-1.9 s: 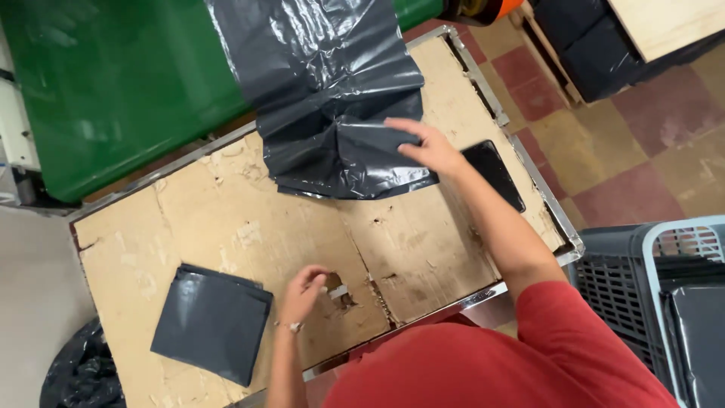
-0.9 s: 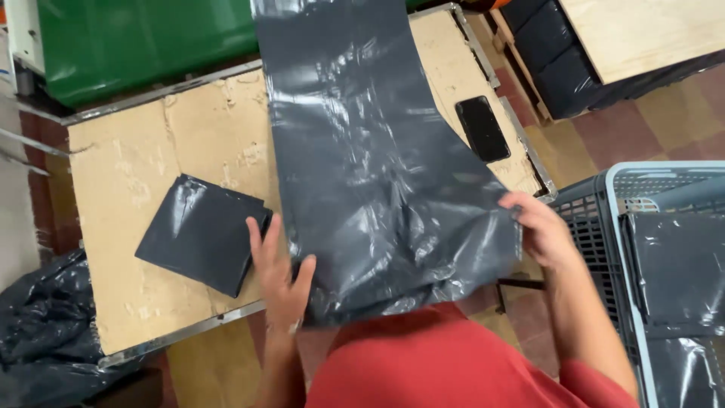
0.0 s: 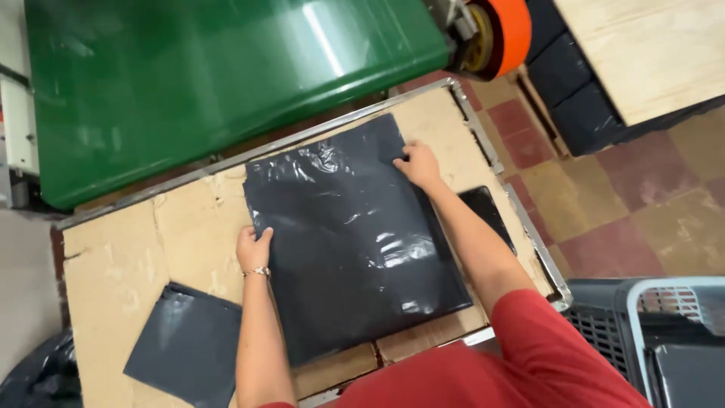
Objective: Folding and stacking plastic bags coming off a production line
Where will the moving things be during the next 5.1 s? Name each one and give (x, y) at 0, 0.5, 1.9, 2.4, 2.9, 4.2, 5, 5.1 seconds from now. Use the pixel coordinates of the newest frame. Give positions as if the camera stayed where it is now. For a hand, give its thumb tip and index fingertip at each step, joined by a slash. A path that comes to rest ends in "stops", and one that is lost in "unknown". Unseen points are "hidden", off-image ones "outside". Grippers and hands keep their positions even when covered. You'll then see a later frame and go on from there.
dark gray plastic bag bundle: (353, 238) (355, 239) (368, 272) (411, 280) (425, 281) (225, 333) outside outside
folded dark gray plastic bag bundle: (187, 343) (187, 343) (187, 343) (187, 343) (187, 343) (193, 360) outside outside
left hand: (272, 227)/(256, 227) (277, 224)/(251, 216) (334, 353)/(329, 350) (358, 253)/(361, 271) (380, 264)/(366, 254) (184, 316)/(175, 303) outside outside
right hand: (394, 162)/(402, 157) (383, 154)/(384, 108) (350, 346)/(335, 324) (429, 323)/(421, 319) (458, 334)/(461, 328) (239, 349)/(260, 303) outside outside

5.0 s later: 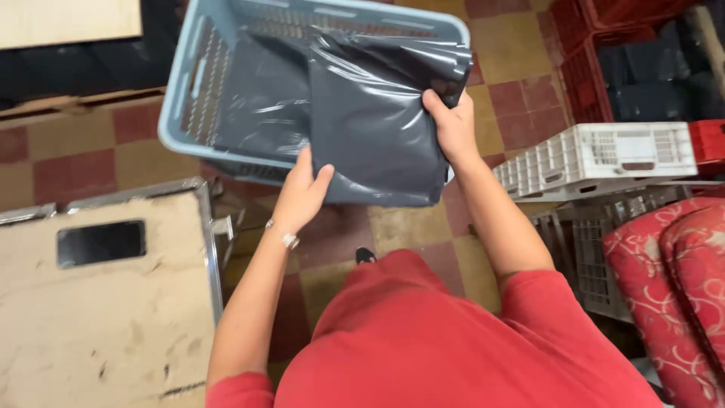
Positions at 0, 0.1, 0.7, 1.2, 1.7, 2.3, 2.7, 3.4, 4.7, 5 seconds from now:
dark gray plastic bag bundle: (383, 119) (402, 105) (396, 132) (392, 135) hidden hidden hidden hidden hidden hidden
folded dark gray plastic bag bundle: (379, 130) (401, 109) (398, 128) hidden hidden hidden hidden hidden hidden hidden
left hand: (332, 163)/(318, 140) (354, 142)/(344, 129) (381, 164)/(376, 151) (147, 357)/(148, 350) outside outside outside outside outside outside
right hand: (426, 92)/(430, 85) (435, 77)/(439, 72) (406, 118)/(404, 76) (374, 136)/(380, 116) outside (43, 400)/(57, 387) outside outside outside outside

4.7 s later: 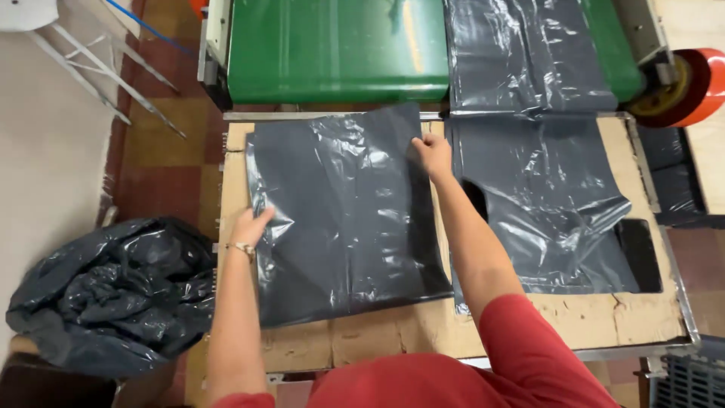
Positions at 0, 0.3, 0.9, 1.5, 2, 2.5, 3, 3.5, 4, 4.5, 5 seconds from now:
dark gray plastic bag bundle: (343, 215) (343, 213) (345, 211) (346, 218) (349, 214) (351, 262) (351, 267) (354, 263) (364, 287) (307, 284) (302, 291)
dark gray plastic bag bundle: (535, 142) (535, 142) (535, 142) (535, 142) (535, 142) (535, 142) (535, 142) (535, 142) (535, 142) (535, 142) (544, 180)
left hand: (278, 209)/(271, 214) (266, 222)/(248, 219) (289, 306)/(272, 306) (376, 263)/(365, 231) (370, 250)/(361, 230) (241, 207)/(232, 211) (357, 248)/(351, 222) (300, 331)/(298, 316) (311, 267)/(327, 303) (268, 283)/(256, 267) (489, 240)/(467, 240)
right hand: (415, 138)/(418, 144) (417, 142)/(424, 142) (425, 236)/(445, 219) (403, 168)/(432, 150) (389, 131)/(400, 120) (435, 273)/(437, 270) (362, 253)/(366, 224) (367, 294)/(368, 259) (388, 349)/(383, 352) (516, 310)/(509, 306) (621, 208)/(638, 206)

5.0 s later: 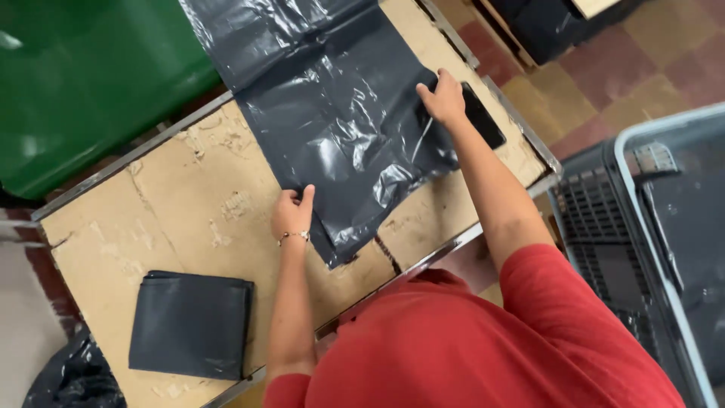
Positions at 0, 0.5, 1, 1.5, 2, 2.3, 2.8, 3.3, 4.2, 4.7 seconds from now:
dark gray plastic bag bundle: (334, 102) (325, 96) (326, 98) (339, 152) (362, 226) (367, 229) (334, 137) (334, 133) (348, 173) (350, 174)
left hand: (310, 188)/(300, 198) (283, 196)/(282, 201) (279, 201)/(272, 205) (297, 259)/(278, 241) (309, 388)/(327, 349) (283, 348)/(305, 338) (267, 174)/(259, 175) (352, 136)/(330, 111) (248, 163)/(267, 164) (351, 149)/(335, 131)
right hand: (419, 84)/(441, 71) (407, 78)/(407, 54) (421, 128)/(414, 97) (442, 197)/(449, 157) (570, 258)/(562, 236) (539, 189)/(531, 189) (377, 73)/(380, 65) (363, 63)/(385, 49) (420, 145)/(420, 145) (323, 153)/(317, 121)

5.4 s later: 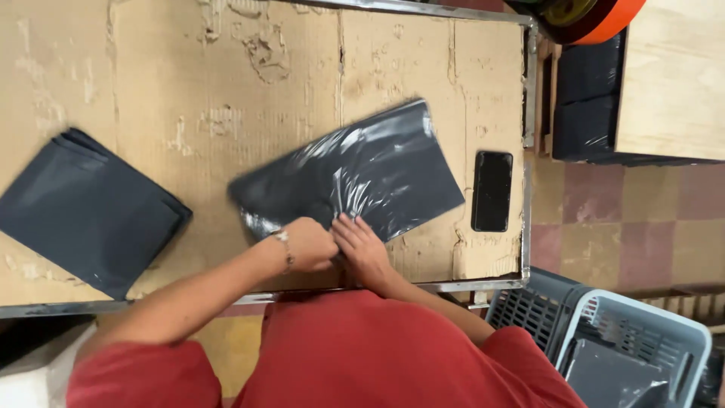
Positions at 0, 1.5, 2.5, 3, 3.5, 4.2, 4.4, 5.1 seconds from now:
dark gray plastic bag bundle: (91, 213) (91, 213) (91, 213) (76, 233) (246, 360) outside outside outside
dark gray plastic bag bundle: (351, 179) (116, 221) (118, 215) (97, 221) (256, 345) outside outside outside
left hand: (331, 264)/(322, 252) (25, 187)/(10, 187) (76, 171)/(38, 151) (69, 168)/(60, 150) (254, 350)/(215, 275) outside outside outside
right hand: (333, 255)/(330, 231) (179, 241)/(182, 214) (173, 237)/(187, 194) (73, 308)/(62, 266) (287, 351)/(324, 313) outside outside outside

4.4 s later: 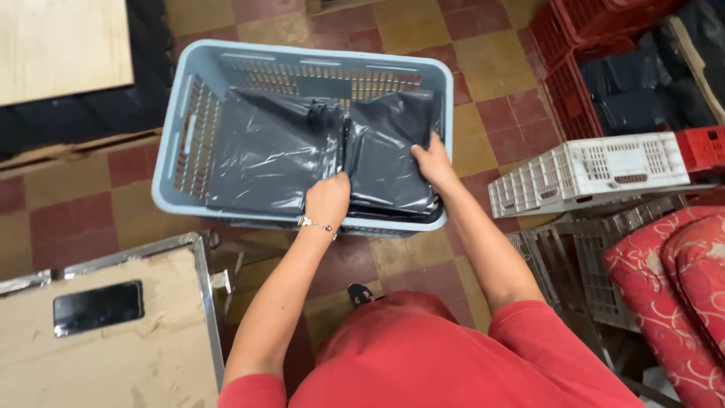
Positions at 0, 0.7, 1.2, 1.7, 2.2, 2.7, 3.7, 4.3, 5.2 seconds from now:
dark gray plastic bag bundle: (392, 161) (384, 185) hidden hidden hidden hidden hidden hidden hidden
dark gray plastic bag bundle: (393, 153) (389, 170) (376, 160) (376, 160) (376, 160) (376, 160) (376, 160) (376, 160) hidden
left hand: (343, 185)/(340, 188) (413, 217)/(387, 223) (361, 250)/(359, 243) outside/(268, 400) outside outside outside outside outside
right hand: (412, 146)/(420, 131) (371, 165)/(360, 140) (302, 118)/(305, 76) (123, 322)/(93, 298) (91, 321)/(70, 280) (92, 320)/(68, 275) (112, 321)/(86, 279) outside outside

